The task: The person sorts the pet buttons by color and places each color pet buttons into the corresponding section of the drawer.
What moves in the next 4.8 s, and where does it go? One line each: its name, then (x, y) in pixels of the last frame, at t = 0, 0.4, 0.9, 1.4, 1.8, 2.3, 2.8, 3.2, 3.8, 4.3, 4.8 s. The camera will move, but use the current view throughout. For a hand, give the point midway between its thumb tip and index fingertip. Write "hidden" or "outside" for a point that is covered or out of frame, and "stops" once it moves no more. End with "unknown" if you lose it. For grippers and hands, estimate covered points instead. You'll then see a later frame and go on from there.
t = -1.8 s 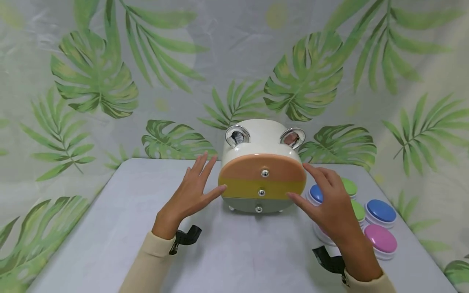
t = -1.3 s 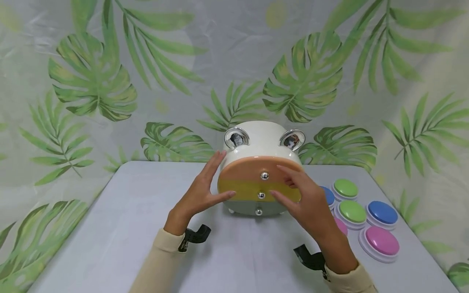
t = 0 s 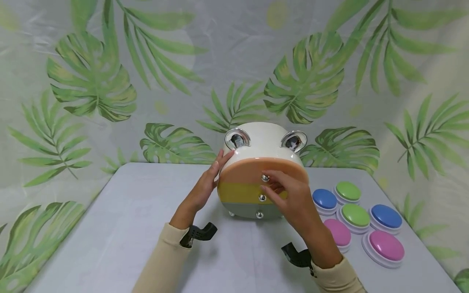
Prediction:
orange drawer with silver knob: (262, 171) (262, 171) (262, 172) (262, 175) (263, 178) (263, 181) (264, 184) (265, 188) (266, 196) (267, 199) (268, 201)
right hand: (265, 182) (266, 180) (267, 182) (267, 185) (268, 190) (269, 194) (270, 198) (268, 205) (269, 216) (270, 223) (268, 227)

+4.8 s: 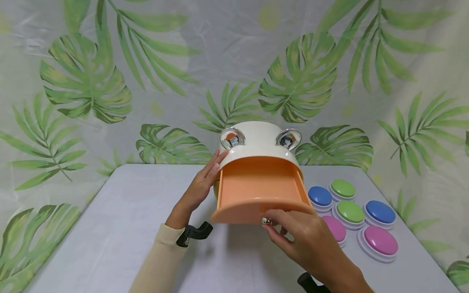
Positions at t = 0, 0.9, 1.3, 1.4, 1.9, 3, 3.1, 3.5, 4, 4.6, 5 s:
right hand: (263, 224) (263, 226) (264, 225) (264, 225) (267, 227) (281, 222) (283, 221) (296, 218) (310, 214) (324, 214) (322, 221)

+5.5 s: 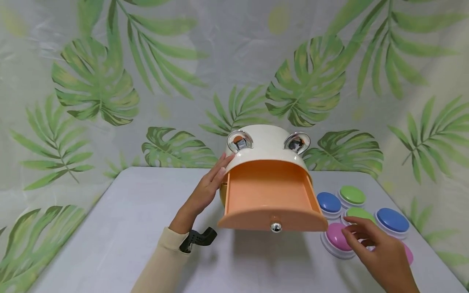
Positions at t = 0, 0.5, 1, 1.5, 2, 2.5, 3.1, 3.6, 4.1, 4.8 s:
right hand: (343, 225) (345, 225) (345, 227) (342, 230) (340, 232) (340, 233) stops

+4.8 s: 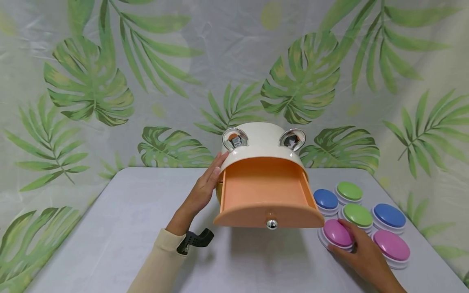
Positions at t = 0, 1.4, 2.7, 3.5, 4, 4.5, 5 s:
pink pet button: (337, 234) (340, 230) (344, 218) (351, 206) (347, 197) (336, 192) (322, 184)
right hand: (333, 231) (337, 226) (341, 211) (348, 200) (344, 194) (334, 190) (324, 184)

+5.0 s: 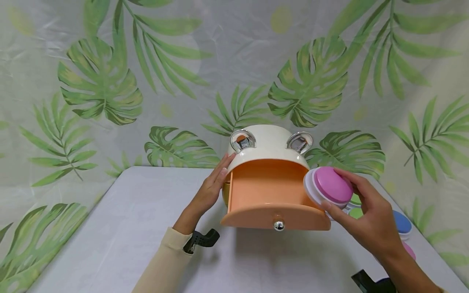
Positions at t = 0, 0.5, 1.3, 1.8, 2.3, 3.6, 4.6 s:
pink pet button: (330, 187) (310, 181) (275, 177) (264, 182) (260, 191) (255, 196) (255, 196)
right hand: (331, 186) (312, 183) (279, 179) (269, 182) (265, 190) (263, 196) (264, 192)

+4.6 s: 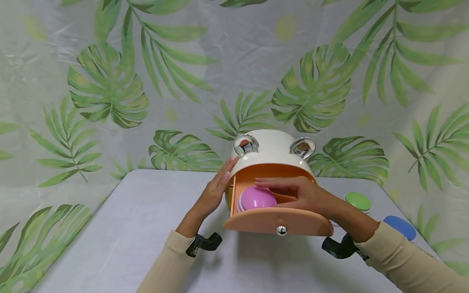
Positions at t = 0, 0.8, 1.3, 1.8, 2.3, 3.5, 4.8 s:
right hand: (267, 196) (268, 194) (270, 191) (272, 188) (275, 185) (325, 184) (383, 223)

